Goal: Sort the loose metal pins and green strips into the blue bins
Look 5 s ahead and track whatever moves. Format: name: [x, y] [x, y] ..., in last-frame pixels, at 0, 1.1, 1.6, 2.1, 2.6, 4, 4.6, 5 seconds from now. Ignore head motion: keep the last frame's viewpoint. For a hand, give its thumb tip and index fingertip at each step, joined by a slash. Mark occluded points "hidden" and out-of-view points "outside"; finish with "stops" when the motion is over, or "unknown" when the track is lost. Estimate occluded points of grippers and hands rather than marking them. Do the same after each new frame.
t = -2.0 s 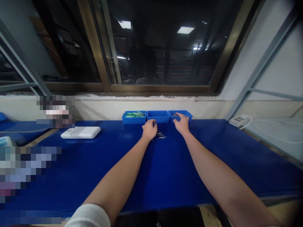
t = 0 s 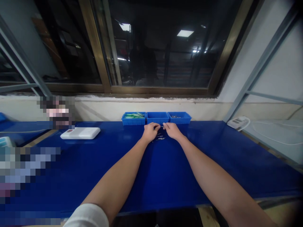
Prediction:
thin metal pin: [161, 127] [162, 125] [176, 118] [176, 116] hidden hidden hidden hidden
thin metal pin: hidden hidden hidden hidden hidden [161, 125] [165, 121] [175, 117]
left hand: [159, 127]/[161, 127] [158, 125]/[159, 123] [158, 127]/[158, 128] [158, 127]/[157, 127] [157, 127]/[157, 126] [158, 125]/[160, 126] [157, 124]/[156, 121] [156, 125]/[156, 122]
right hand: [163, 123]/[163, 130] [171, 116]/[167, 124] [185, 114]/[176, 118] [181, 115]/[175, 115] [168, 123]/[167, 123] [164, 123]/[164, 129] [169, 121]/[168, 121] [178, 121]/[177, 116]

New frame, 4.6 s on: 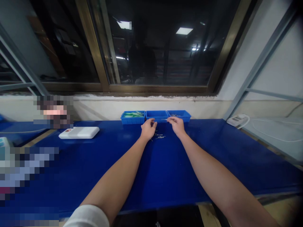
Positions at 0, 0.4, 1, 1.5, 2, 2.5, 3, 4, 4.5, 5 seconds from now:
thin metal pin: [164, 119] [174, 115] hidden hidden hidden hidden hidden hidden hidden hidden
thin metal pin: hidden hidden hidden hidden [159, 131] [161, 125] [168, 119] hidden hidden hidden
left hand: [156, 123]/[155, 119] [155, 124]/[156, 120] [154, 124]/[155, 120] [153, 122]/[155, 120] [155, 122]/[156, 121] [159, 125]/[160, 126] [156, 122]/[157, 120] [154, 122]/[155, 120] [156, 124]/[158, 122] [159, 125]/[161, 127]
right hand: [169, 119]/[167, 119] [178, 119]/[177, 114] [175, 120]/[177, 114] [160, 133]/[160, 133] [161, 130]/[160, 131] [163, 122]/[163, 128] [169, 120]/[168, 120] [163, 128]/[163, 128] [160, 127]/[161, 131] [162, 122]/[162, 127]

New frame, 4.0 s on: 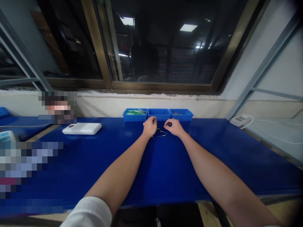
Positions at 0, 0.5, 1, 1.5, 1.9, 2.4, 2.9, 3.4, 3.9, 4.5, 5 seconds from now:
thin metal pin: hidden [161, 127] [162, 122] [162, 122] [162, 122] [175, 113] [175, 113] hidden hidden hidden hidden
thin metal pin: hidden hidden hidden hidden hidden hidden hidden [158, 129] [158, 129] [162, 123] [162, 123]
left hand: [156, 120]/[157, 118] [158, 122]/[160, 120] [161, 123]/[162, 125] [159, 122]/[160, 125] [159, 122]/[160, 126] [155, 118]/[156, 117] [155, 119]/[156, 117] [150, 116]/[152, 116] [153, 118]/[154, 117] [159, 123]/[161, 123] [158, 123]/[160, 124]
right hand: [165, 126]/[165, 126] [162, 125]/[163, 129] [163, 120]/[164, 125] [163, 122]/[163, 121] [165, 122]/[164, 122] [178, 118]/[177, 113] [177, 119]/[178, 113] [162, 129]/[160, 127] [161, 129]/[160, 130] [165, 122]/[164, 126] [165, 120]/[166, 127]

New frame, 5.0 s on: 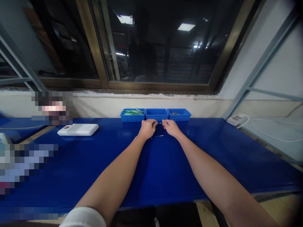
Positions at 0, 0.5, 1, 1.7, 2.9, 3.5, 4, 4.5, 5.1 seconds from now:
thin metal pin: [160, 123] [160, 122] [173, 114] [175, 114] hidden hidden hidden hidden hidden
thin metal pin: hidden hidden hidden hidden [158, 127] [159, 124] [159, 124] [165, 116] [168, 114]
right hand: [163, 120]/[164, 127] [163, 122]/[161, 122] [174, 118]/[174, 112] [174, 120]/[177, 113] [159, 128]/[158, 129] [161, 124]/[160, 126] [159, 124]/[159, 124] [167, 120]/[165, 116] [169, 119]/[167, 114]

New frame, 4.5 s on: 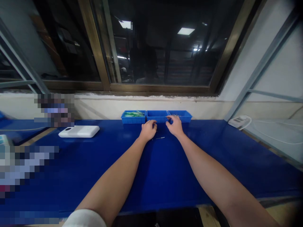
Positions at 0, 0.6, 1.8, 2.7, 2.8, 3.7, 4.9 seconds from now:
thin metal pin: hidden hidden [159, 126] [166, 116] [167, 115] hidden hidden
right hand: [168, 122]/[166, 117] [170, 121]/[168, 116] [160, 125]/[160, 126] [168, 121]/[166, 117] [168, 121]/[166, 115] [163, 131]/[163, 128] [152, 136]/[151, 136]

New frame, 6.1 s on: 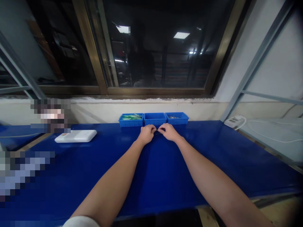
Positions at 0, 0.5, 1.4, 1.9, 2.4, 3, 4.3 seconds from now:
thin metal pin: hidden [159, 133] [158, 129] [157, 128] [157, 127] [171, 117] hidden
left hand: [154, 129]/[156, 131] [155, 128]/[156, 127] [155, 130]/[157, 130] [153, 129]/[155, 126] [155, 128]/[156, 124] [150, 129]/[149, 126] [152, 131]/[146, 130]
right hand: [159, 130]/[158, 131] [159, 126]/[159, 125] [162, 126]/[162, 117] [162, 126]/[161, 118] [159, 127]/[159, 127] [173, 121]/[172, 115] [165, 129]/[164, 128]

